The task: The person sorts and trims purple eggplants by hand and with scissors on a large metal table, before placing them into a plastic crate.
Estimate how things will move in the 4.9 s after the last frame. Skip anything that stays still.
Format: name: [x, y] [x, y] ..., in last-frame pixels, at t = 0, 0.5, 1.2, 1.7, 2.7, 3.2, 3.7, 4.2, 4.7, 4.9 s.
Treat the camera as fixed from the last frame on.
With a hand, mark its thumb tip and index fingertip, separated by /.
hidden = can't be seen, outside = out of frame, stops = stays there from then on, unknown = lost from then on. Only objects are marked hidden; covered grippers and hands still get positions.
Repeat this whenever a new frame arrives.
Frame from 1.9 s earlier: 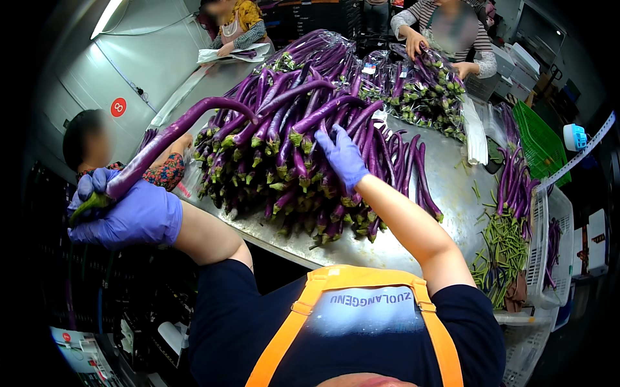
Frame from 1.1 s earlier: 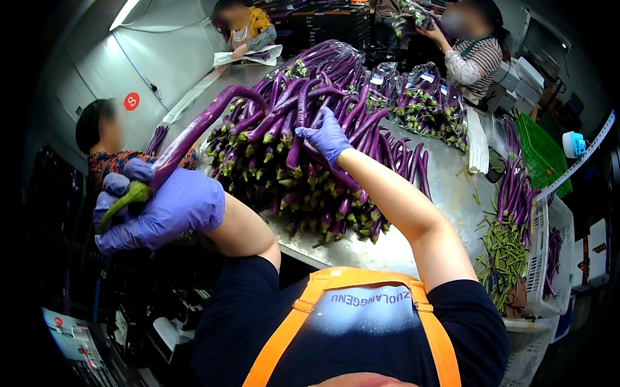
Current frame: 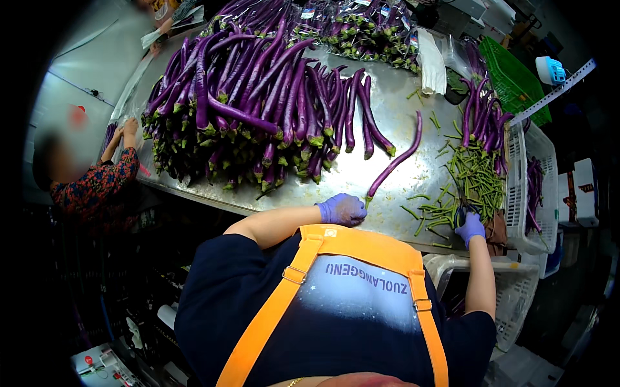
long curved purple eggplant: [399, 161] [399, 164] [400, 163] [400, 164] [403, 160] [416, 160] [253, 94] [238, 69] hidden hidden
dark blue-handled scissors: [463, 205] [466, 204] [407, 226] [387, 215] [415, 218] [408, 215] [413, 222] [421, 215] [430, 198] [452, 245]
green eggplant stem piece: hidden hidden hidden hidden [360, 205] [360, 205] [360, 205] [360, 205] [384, 216] hidden
left hand: [360, 217]/[358, 213] [364, 210]/[357, 207] [355, 205]/[353, 212] [357, 210]/[353, 215] [288, 198]/[282, 190] [317, 198]/[314, 201] [273, 120]/[277, 114] [242, 94]/[235, 78] [378, 219]/[393, 195] [409, 236]/[434, 209]
right hand: [457, 233]/[470, 212] [458, 218]/[471, 201] [401, 224]/[405, 233] [370, 215]/[387, 224] [400, 193]/[401, 174] [397, 171]/[397, 169] [361, 196]/[371, 163] [408, 207]/[409, 205] [433, 199]/[438, 197] [475, 247]/[482, 239]

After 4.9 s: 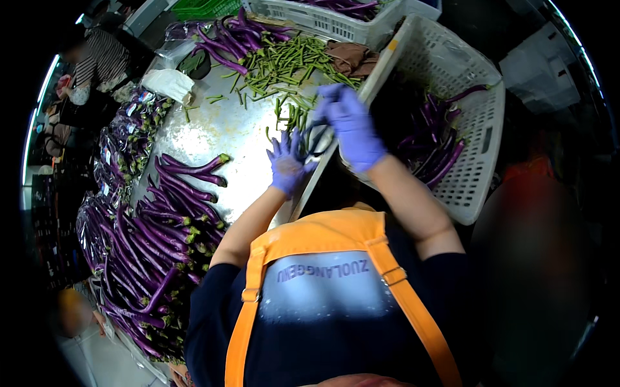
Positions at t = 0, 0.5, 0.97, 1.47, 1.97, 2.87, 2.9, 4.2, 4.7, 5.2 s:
dark blue-handled scissors: [318, 134] [417, 114] [317, 98] [316, 82] stops
bunch of purple eggplants: hidden hidden hidden hidden hidden [429, 125] [429, 125] [452, 117] [448, 119] [432, 112]
left hand: [315, 164]/[293, 129] [333, 89]/[307, 66] [270, 139]/[268, 139] [261, 169]/[265, 169] [386, 85]/[385, 86] [390, 132]/[378, 114] [389, 133]/[378, 114] [429, 109]/[431, 110] [443, 111]/[446, 112] [427, 106]/[435, 114]
right hand: [327, 106]/[319, 95] [430, 92]/[424, 77] [300, 77]/[295, 70] [380, 92]/[387, 73] [430, 137]/[437, 137] [409, 126]/[426, 119] [412, 128]/[431, 120] [461, 93]/[460, 89] [466, 99]/[464, 91] [437, 100]/[434, 92]

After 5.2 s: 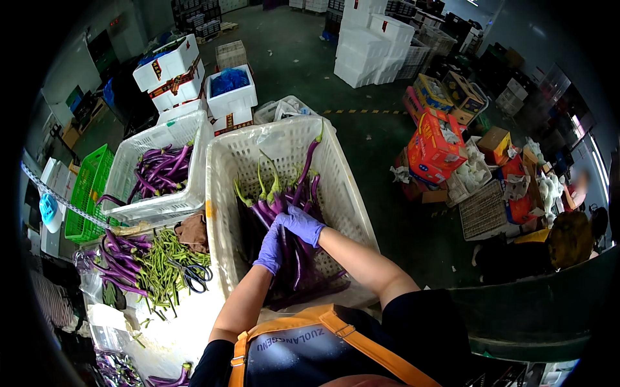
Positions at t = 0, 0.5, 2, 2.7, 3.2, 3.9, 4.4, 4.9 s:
bunch of purple eggplants: [283, 224] [281, 232] [201, 329] [200, 328] [199, 327] [199, 331] [199, 353] [195, 352]
bunch of purple eggplants: hidden hidden hidden [293, 233] [289, 239] [270, 217] [194, 327] [203, 328]
left hand: [278, 219]/[291, 215] [287, 226]/[303, 225] [211, 330]/[180, 320] [211, 330]/[181, 321] [211, 324]/[181, 317] [205, 319]/[185, 315] [189, 342]/[180, 333] [223, 346]/[188, 337]
right hand: [275, 217]/[271, 205] [280, 223]/[278, 206] [285, 224]/[310, 207] [275, 244]/[295, 212] [269, 245]/[285, 213] [253, 220]/[246, 213] [181, 329]/[189, 324] [200, 347]/[198, 336]

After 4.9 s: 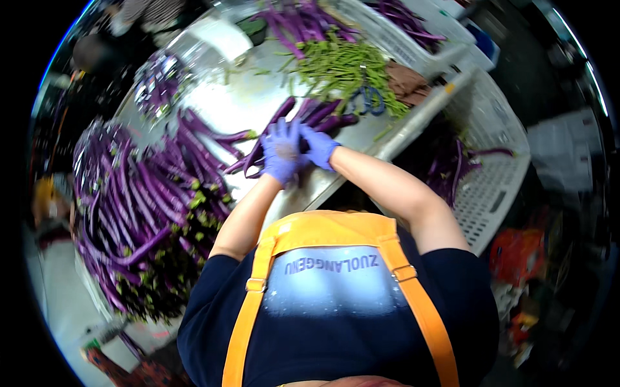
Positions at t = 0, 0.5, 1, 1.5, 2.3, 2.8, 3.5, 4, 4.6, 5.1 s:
bunch of purple eggplants: [274, 135] [280, 123] [280, 123] [280, 123] [280, 123] [280, 123] [280, 123] hidden hidden hidden
bunch of purple eggplants: hidden hidden hidden hidden [429, 143] [425, 149] [473, 130] [309, 112] [271, 128] [281, 127]
left hand: [308, 159]/[294, 120] [296, 153]/[281, 120] [292, 156]/[275, 126] [290, 158]/[275, 125] [296, 156]/[276, 124] [296, 156]/[278, 125] [304, 150]/[289, 117] [276, 124]/[280, 115] [281, 132]/[286, 115] [299, 139]/[290, 120]
right hand: [295, 137]/[298, 129] [432, 128]/[445, 131] [405, 132]/[434, 130] [406, 131]/[435, 134] [411, 133]/[436, 138] [413, 140]/[431, 139] [470, 111]/[456, 109] [298, 110]/[296, 110] [286, 163]/[286, 164] [299, 168]/[302, 170]

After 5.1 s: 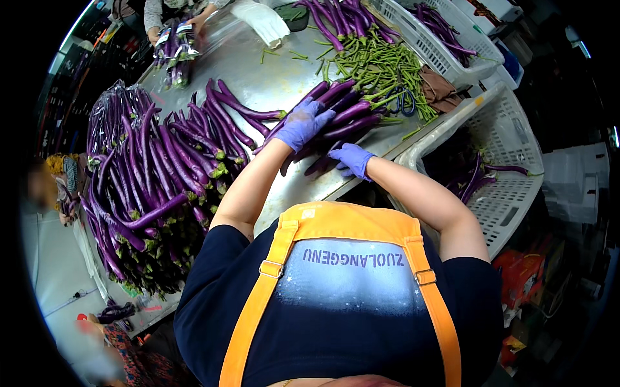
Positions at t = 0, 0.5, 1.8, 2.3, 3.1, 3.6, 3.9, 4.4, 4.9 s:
dark blue-handled scissors: [404, 99] [404, 99] [404, 99] [404, 99] [404, 99] [404, 99] [391, 102] [400, 93] [399, 96]
bunch of purple eggplants: hidden hidden [505, 149] [369, 105] [328, 107] [309, 106] [296, 115] stops
left hand: [332, 125]/[325, 106] [345, 147]/[339, 106] [341, 149]/[334, 108] [323, 88]/[334, 85] [330, 131]/[330, 95] [311, 149]/[297, 107] [298, 137]/[290, 114] [337, 178]/[335, 156] [335, 174]/[334, 154]
right hand: [326, 154]/[328, 157] [452, 118]/[445, 120] [511, 140]/[501, 132] [365, 83]/[363, 85] [351, 170]/[352, 169] [399, 96]/[406, 99] [387, 99]/[400, 87] [397, 104]/[407, 86] [394, 102]/[407, 86]

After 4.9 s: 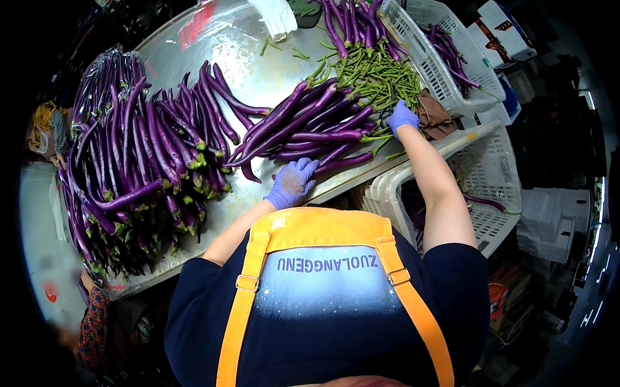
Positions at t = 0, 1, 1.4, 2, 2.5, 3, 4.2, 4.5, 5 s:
dark blue-handled scissors: [392, 114] [443, 107] [432, 157] [426, 153] [421, 149] [418, 158] [405, 143] [410, 149] [394, 139]
long purple eggplant: [327, 136] [327, 136] [352, 123] [346, 136] [326, 167] [334, 169] stops
long purple eggplant: hidden hidden hidden hidden [326, 132] [337, 129] [349, 128] [336, 139] [336, 139]
left hand: [314, 181]/[317, 161] [323, 175]/[318, 169] [321, 140]/[320, 143] [312, 144]/[317, 140] [309, 170]/[299, 162] [335, 137]/[323, 130] [351, 135]/[343, 132] [333, 127]/[327, 110] [311, 123]/[302, 111]
right hand: [387, 119]/[402, 106] [433, 92]/[431, 100] [428, 137]/[416, 140] [416, 133]/[403, 142] [407, 131]/[409, 144] [409, 141]/[400, 148] [391, 138]/[401, 142] [393, 134]/[404, 141] [383, 133]/[382, 138]

